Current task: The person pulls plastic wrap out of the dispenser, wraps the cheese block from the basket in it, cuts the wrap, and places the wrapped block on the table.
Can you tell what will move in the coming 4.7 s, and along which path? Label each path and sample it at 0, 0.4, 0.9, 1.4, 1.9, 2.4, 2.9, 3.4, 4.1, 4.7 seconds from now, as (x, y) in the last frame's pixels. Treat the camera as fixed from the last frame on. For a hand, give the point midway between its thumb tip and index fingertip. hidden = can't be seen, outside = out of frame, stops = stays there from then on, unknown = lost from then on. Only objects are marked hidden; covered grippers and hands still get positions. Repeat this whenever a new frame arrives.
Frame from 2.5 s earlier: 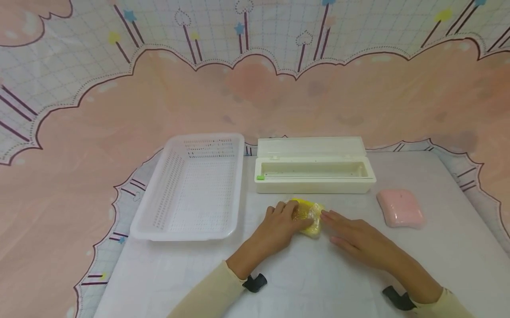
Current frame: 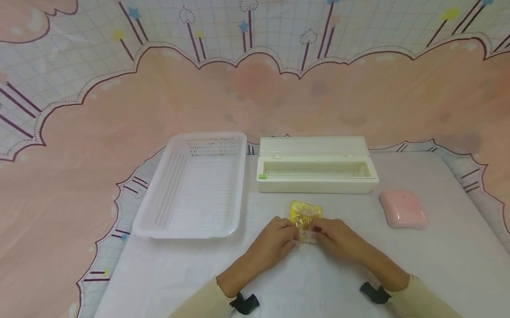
yellow cheese block in plastic wrap: (305, 222) (306, 222) (303, 222) (304, 224) (303, 228) (309, 237) (321, 232) (342, 222) (361, 211) hidden
left hand: (292, 240) (294, 224) (295, 229) (292, 234) (292, 229) (297, 227) (301, 224) (325, 222) (347, 215) unknown
right hand: (305, 235) (302, 231) (305, 235) (306, 236) (305, 232) (311, 220) (325, 222) (350, 218) (368, 208) unknown

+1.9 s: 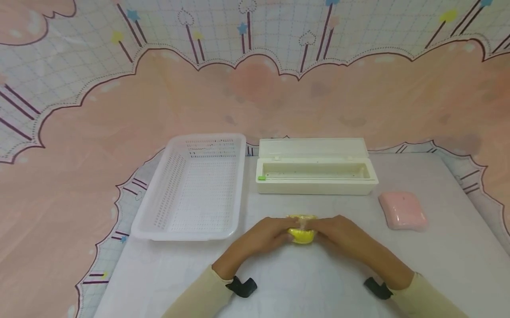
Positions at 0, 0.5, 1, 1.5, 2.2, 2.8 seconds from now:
yellow cheese block in plastic wrap: (302, 230) (308, 239) (321, 233) (342, 224) (360, 213) hidden
left hand: (291, 231) (296, 229) (301, 225) (325, 223) (347, 216) unknown
right hand: (304, 233) (310, 221) (325, 223) (349, 219) (368, 209) unknown

